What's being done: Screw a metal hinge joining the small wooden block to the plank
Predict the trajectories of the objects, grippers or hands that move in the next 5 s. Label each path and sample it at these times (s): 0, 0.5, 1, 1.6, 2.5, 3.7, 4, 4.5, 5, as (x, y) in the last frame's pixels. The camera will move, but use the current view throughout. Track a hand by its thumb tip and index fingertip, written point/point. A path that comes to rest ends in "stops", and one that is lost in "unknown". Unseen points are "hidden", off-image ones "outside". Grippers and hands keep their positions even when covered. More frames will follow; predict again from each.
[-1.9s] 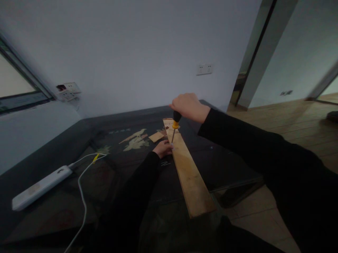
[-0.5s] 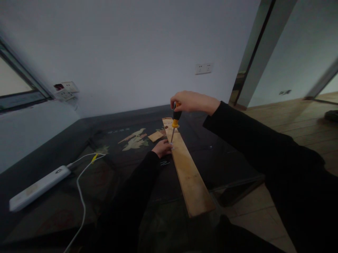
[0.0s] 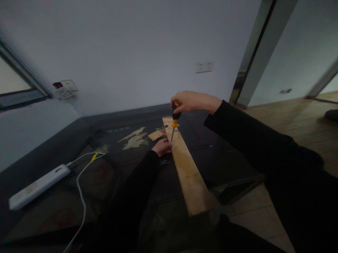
right hand: (171, 112)/(171, 109) (170, 111)/(172, 107) (171, 110)/(173, 107) (171, 110)/(173, 108) (167, 108)/(174, 106) (168, 106)/(175, 106) (173, 112)/(171, 109) stops

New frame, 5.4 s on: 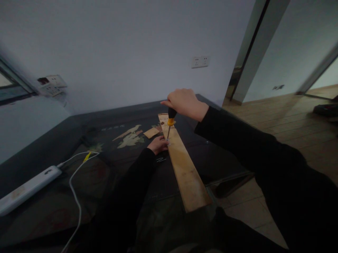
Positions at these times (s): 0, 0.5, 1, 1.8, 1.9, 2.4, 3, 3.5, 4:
right hand: (163, 104)/(170, 103) (165, 104)/(170, 103) (169, 106)/(170, 105) (163, 103)/(169, 104) (162, 103)/(169, 103) (166, 105)/(169, 106) (169, 106)/(170, 106) (168, 110)/(168, 106) (166, 102)/(171, 103)

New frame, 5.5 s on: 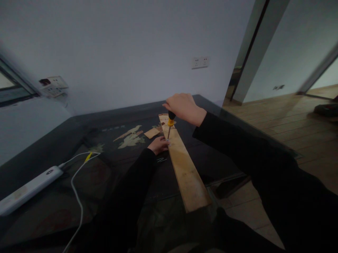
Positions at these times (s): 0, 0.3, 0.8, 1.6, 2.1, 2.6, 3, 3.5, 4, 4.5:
black and yellow screwdriver: (171, 122) (171, 122) (170, 123) (169, 123) (171, 123) (171, 122) (172, 122) (172, 122) (179, 113) (185, 125)
left hand: (171, 144)/(170, 138) (171, 144)/(171, 138) (172, 144)/(170, 138) (172, 144)/(170, 138) (169, 141)/(169, 138) (169, 141)/(167, 136) (168, 141)/(165, 135) (168, 141)/(164, 135) (168, 140)/(164, 134) (159, 146)/(159, 145)
right hand: (164, 105)/(170, 106) (168, 113)/(165, 111) (163, 110)/(168, 108) (161, 107)/(168, 106) (163, 111)/(169, 110) (167, 113)/(166, 113) (167, 114)/(168, 112) (169, 114)/(168, 111) (182, 103)/(186, 102) (195, 122)/(196, 123)

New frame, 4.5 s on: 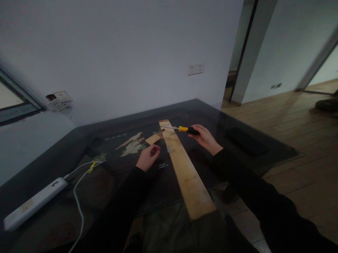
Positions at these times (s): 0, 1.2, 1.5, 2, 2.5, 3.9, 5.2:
black and yellow screwdriver: (184, 129) (188, 130) (188, 130) (188, 130) (189, 129) (195, 128) (191, 132)
small metal screw: hidden (161, 160) (161, 157) (160, 152) (170, 147) (173, 150) (171, 150)
left hand: (160, 152)/(160, 150) (159, 162)/(158, 162) (159, 158)/(157, 157) (160, 151)/(158, 151) (171, 146)/(169, 143) (173, 150)/(172, 148) (173, 150)/(172, 149)
right hand: (193, 127)/(194, 127) (197, 126)/(197, 127) (197, 126)/(197, 127) (197, 126)/(197, 127) (198, 125)/(198, 126) (206, 120)/(205, 123) (199, 119)/(199, 121)

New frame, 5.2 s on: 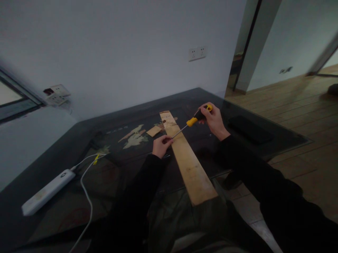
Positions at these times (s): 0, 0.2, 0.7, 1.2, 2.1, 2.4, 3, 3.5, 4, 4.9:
black and yellow screwdriver: (192, 122) (184, 120) (172, 119) stops
left hand: (174, 141)/(172, 139) (174, 140)/(172, 139) (173, 141)/(172, 140) (173, 141)/(171, 140) (172, 141)/(171, 140) (172, 141)/(171, 140) (172, 141)/(171, 140) (172, 141)/(170, 140) (172, 141)/(171, 140) (170, 142)/(166, 137)
right hand: (200, 107)/(201, 110) (184, 107)/(187, 105) (167, 96)/(170, 92) (162, 84)/(164, 88) (159, 101)/(165, 97) (165, 110)/(162, 106) (163, 108)/(164, 104) (166, 110)/(165, 105) (169, 114)/(164, 110) (166, 113)/(163, 110)

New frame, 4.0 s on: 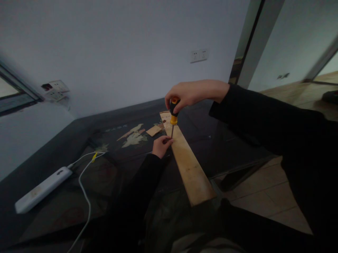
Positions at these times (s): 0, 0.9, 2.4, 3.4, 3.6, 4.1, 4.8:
right hand: (173, 113)/(168, 109) (170, 112)/(166, 109) (172, 112)/(166, 111) (165, 109)/(169, 102) (171, 111)/(167, 107) (169, 113)/(169, 108) (172, 112)/(169, 107)

